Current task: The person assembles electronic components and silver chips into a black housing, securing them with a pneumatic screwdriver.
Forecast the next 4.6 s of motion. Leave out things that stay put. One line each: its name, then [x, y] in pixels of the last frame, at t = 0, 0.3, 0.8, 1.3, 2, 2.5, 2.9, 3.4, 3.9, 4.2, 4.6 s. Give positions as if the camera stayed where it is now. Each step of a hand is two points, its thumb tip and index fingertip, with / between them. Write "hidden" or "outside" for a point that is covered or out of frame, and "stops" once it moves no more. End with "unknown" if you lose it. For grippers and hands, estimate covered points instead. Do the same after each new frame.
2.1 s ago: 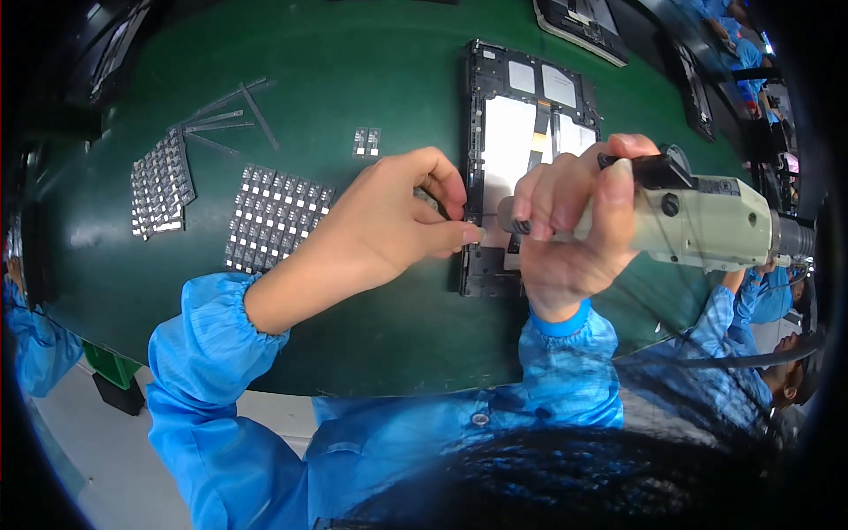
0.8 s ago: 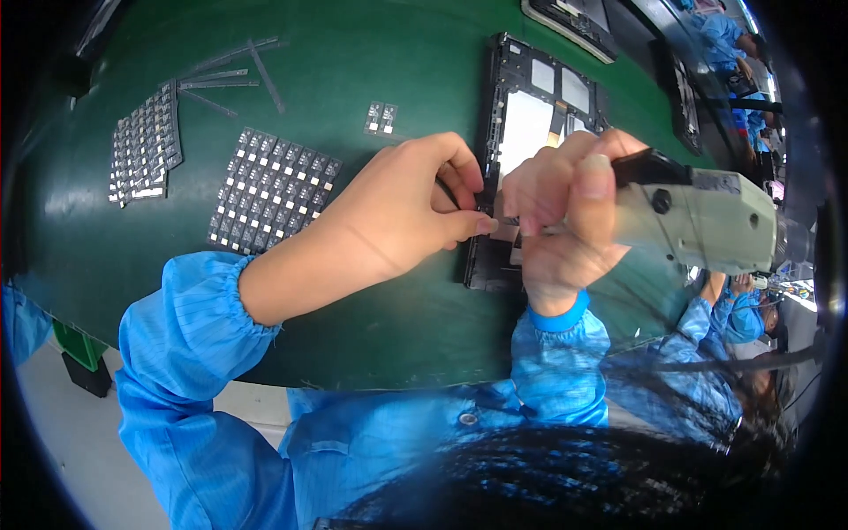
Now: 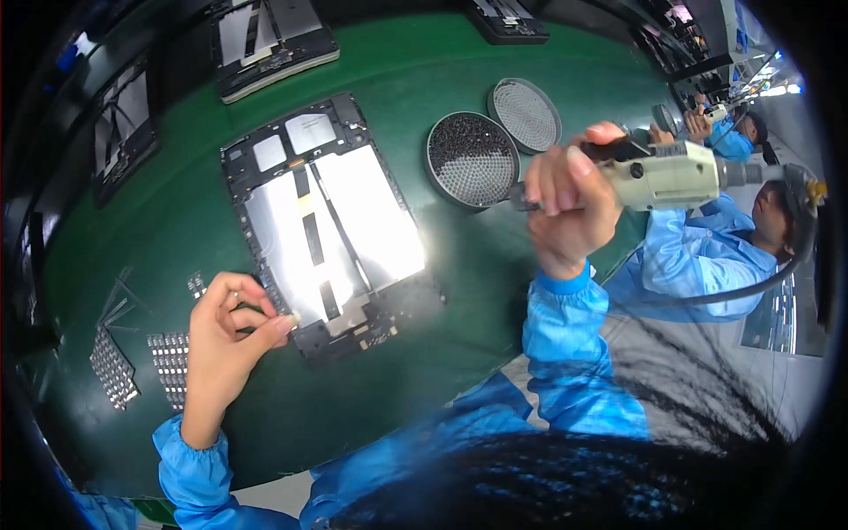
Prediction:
pale green pneumatic screwdriver: [656, 179] [638, 167] [623, 161] [621, 162] [663, 199] [292, 377] [296, 362] [314, 358] [352, 378] [401, 289] [616, 173]
black tablet housing with silver panel: [329, 232] [329, 232] [329, 232] [329, 232] [329, 232] [329, 232] [329, 232] [329, 232] [329, 232] [307, 221] [282, 125]
left hand: [285, 322]/[262, 296] [278, 330]/[254, 303] [274, 334]/[251, 308] [270, 335]/[246, 307] [289, 327]/[271, 304] [287, 317]/[271, 299] [291, 319]/[276, 299] [291, 318]/[276, 299] [296, 317]/[281, 301] [295, 328]/[278, 298] [310, 236]/[303, 190]
right hand: [581, 152]/[588, 116] [567, 145]/[576, 120] [559, 133]/[566, 110] [553, 137]/[562, 113] [608, 158]/[599, 119] [285, 350]/[258, 296] [286, 334]/[259, 294] [273, 327]/[282, 292] [266, 387]/[281, 328] [300, 329]/[314, 288] [543, 169]/[531, 128]

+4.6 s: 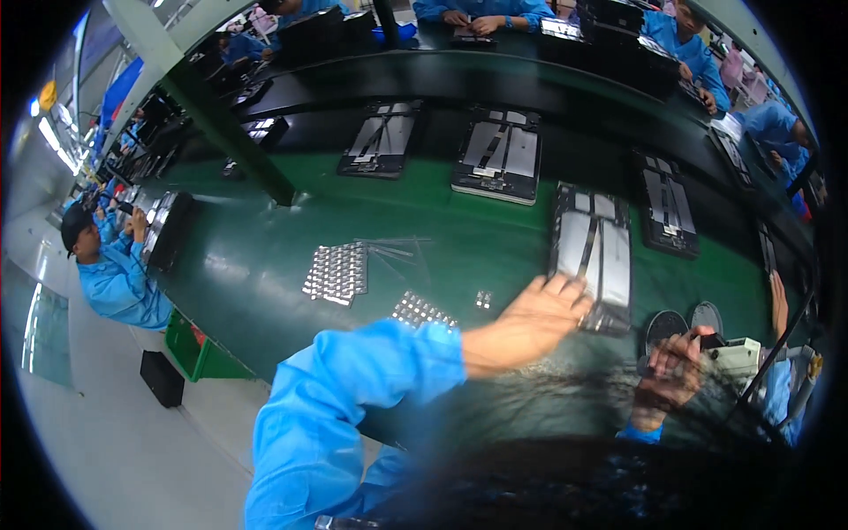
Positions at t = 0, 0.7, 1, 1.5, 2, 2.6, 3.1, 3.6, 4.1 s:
pale green pneumatic screwdriver: [726, 360] [758, 382] [753, 373] [750, 368] [750, 361] [739, 354] [733, 366] [719, 364] [709, 359]
black tablet housing with silver panel: [592, 256] [589, 189] stops
black tablet housing with silver panel and light rim: [500, 155] [508, 158] [495, 141] [591, 312] [601, 336] stops
small black and silver chip piece: [484, 299] [484, 299] [484, 299] [484, 299] [484, 299] [484, 299] [509, 294] [528, 299] [570, 359]
left hand: [567, 324]/[585, 298] [484, 202]/[470, 161] [443, 136]/[450, 142] [537, 363]/[522, 322] [508, 319]/[522, 293] [490, 298]/[503, 274] [516, 307]/[518, 285] [522, 296]/[519, 291] [563, 362]/[563, 357]
right hand: [697, 346]/[700, 326] [734, 370]/[735, 349] [730, 353]/[737, 336] [723, 347]/[733, 331] [726, 339]/[734, 326] [710, 338]/[718, 332] [711, 352]/[717, 332] [690, 343]/[696, 326] [673, 346]/[682, 324]

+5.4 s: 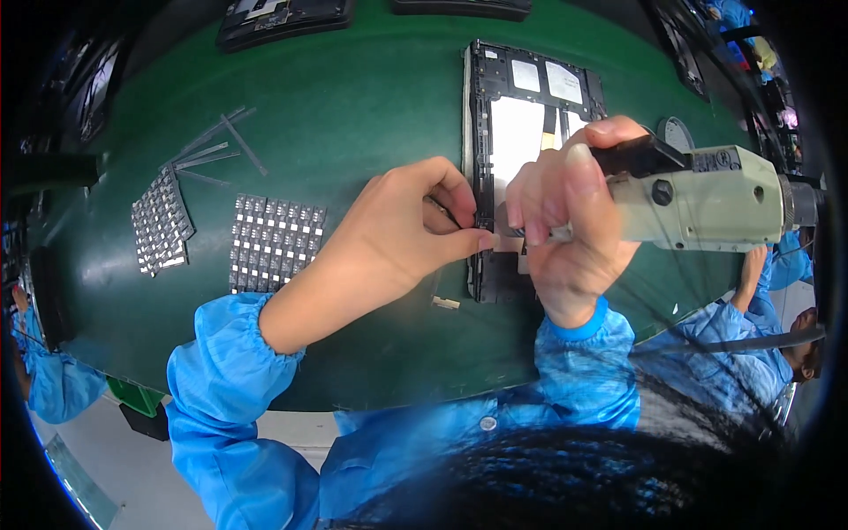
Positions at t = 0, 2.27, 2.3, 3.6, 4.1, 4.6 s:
pale green pneumatic screwdriver: [682, 201] [757, 185] [754, 183] [728, 236] [705, 233] [704, 237]
left hand: [479, 242]/[460, 218] [471, 241]/[458, 209] [472, 240]/[460, 209] [501, 223]/[478, 212] [502, 226]/[486, 211] [501, 225]/[486, 210]
right hand: [577, 147]/[589, 113] [718, 150]/[721, 137] [714, 147]/[717, 135] [626, 221]/[642, 172] [597, 222]/[620, 178] [567, 212]/[616, 191]

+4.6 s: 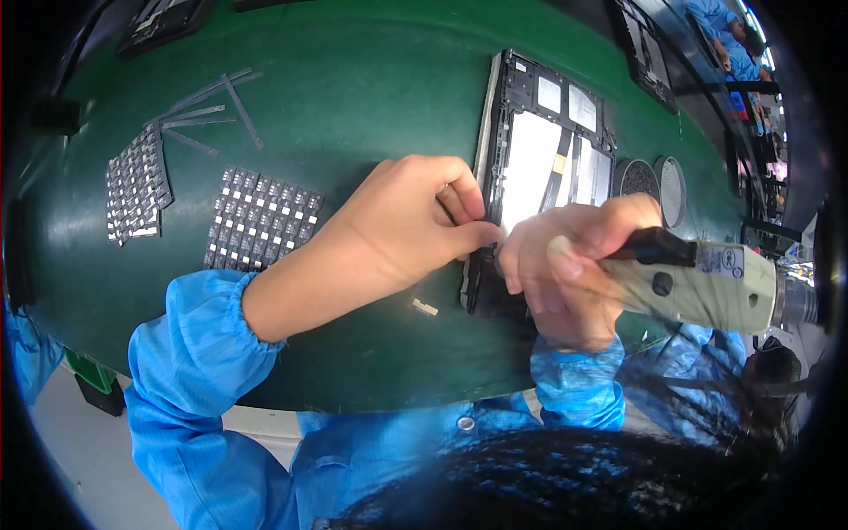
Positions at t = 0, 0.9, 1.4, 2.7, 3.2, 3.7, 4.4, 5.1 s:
pale green pneumatic screwdriver: [682, 281] [737, 289] [755, 278] [741, 267] stops
black tablet housing with silver panel and light rim: [546, 172] [578, 163] outside stops
black tablet housing with silver panel: outside outside outside [517, 199] [531, 199] stops
left hand: [480, 237]/[467, 220] [489, 277]/[499, 182] [471, 29]/outside [478, 343]/[484, 254] [378, 315]/[387, 284] [386, 255]/[389, 221] [425, 225]/[444, 205] [428, 215]/[429, 193]
right hand: [554, 239]/[603, 224] [704, 265]/[698, 235] [728, 250]/[725, 222] [735, 240]/[730, 215] [730, 240]/[724, 212] [729, 241]/[725, 214] [724, 239]/[718, 214] [721, 238]/[717, 213]

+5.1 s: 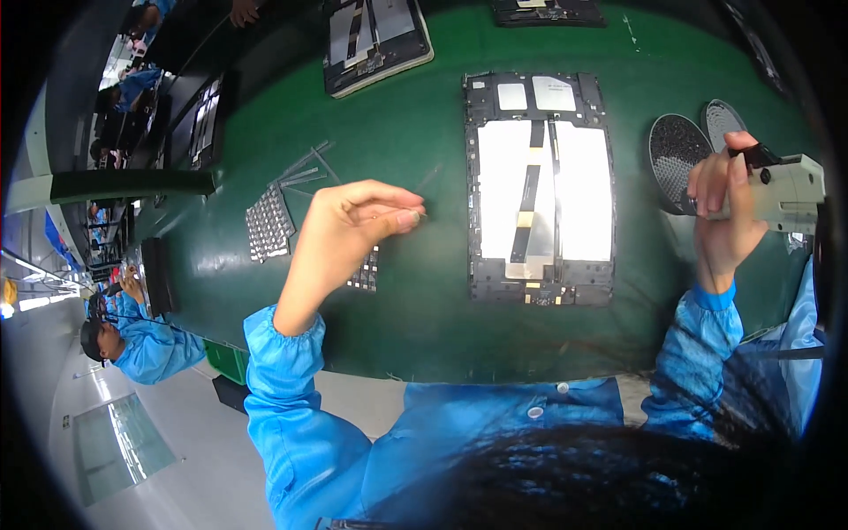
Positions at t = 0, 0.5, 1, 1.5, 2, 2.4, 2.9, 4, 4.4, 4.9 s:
pale green pneumatic screwdriver: [775, 193] [780, 193] [783, 193] [781, 197] [787, 195] [790, 202] [797, 208] [780, 174] [795, 170] [528, 141]
left hand: [410, 216]/[415, 201] [448, 228]/[455, 217] [477, 233]/[491, 218] [465, 236]/[467, 224] [468, 231]/[465, 219] [466, 241]/[468, 228] [461, 243]/[463, 229] [463, 239]/[456, 221] [470, 237]/[456, 204] [476, 234]/[462, 201]
right hand: [739, 159]/[725, 128] [740, 156]/[725, 125] [740, 159]/[727, 128] [737, 161]/[725, 129] [737, 157]/[733, 134] [740, 163]/[746, 142] [755, 167]/[763, 152] [735, 134]/[741, 125] [761, 134]/[760, 110] [473, 154]/[486, 110]

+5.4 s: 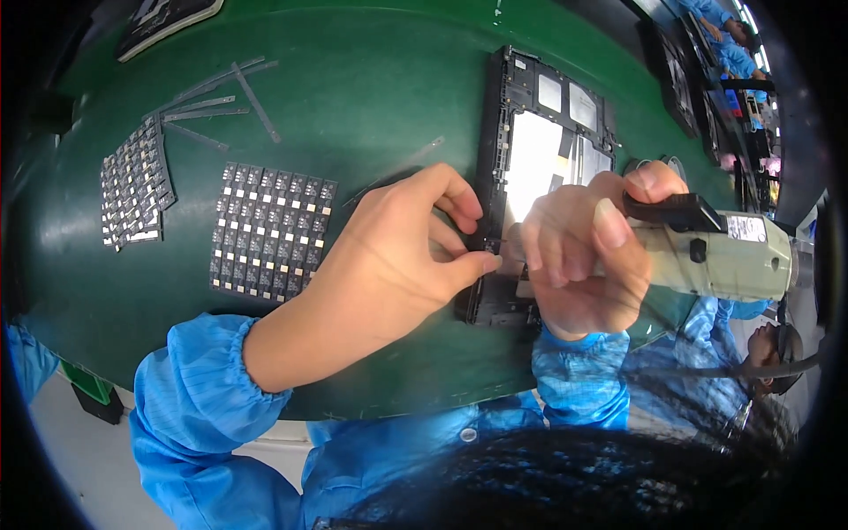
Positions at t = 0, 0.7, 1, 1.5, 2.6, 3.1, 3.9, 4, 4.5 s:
pale green pneumatic screwdriver: [709, 254] [714, 253] [716, 256] [710, 256] [755, 279] [745, 241] [761, 270] [771, 282] [731, 299]
left hand: [482, 265]/[466, 222] [489, 268]/[473, 224] [485, 269]/[471, 228] [485, 265]/[471, 225] [460, 263]/[453, 175] [471, 266]/[452, 174] [496, 263]/[478, 187] [498, 252]/[478, 182] [498, 245]/[482, 180]
right hand: [595, 203]/[633, 170] [613, 206]/[644, 166] [616, 210]/[647, 171] [588, 199]/[626, 177] [735, 239]/[745, 226] [718, 203]/[725, 192] [739, 226]/[746, 211] [751, 242]/[761, 221] [616, 260]/[644, 213]

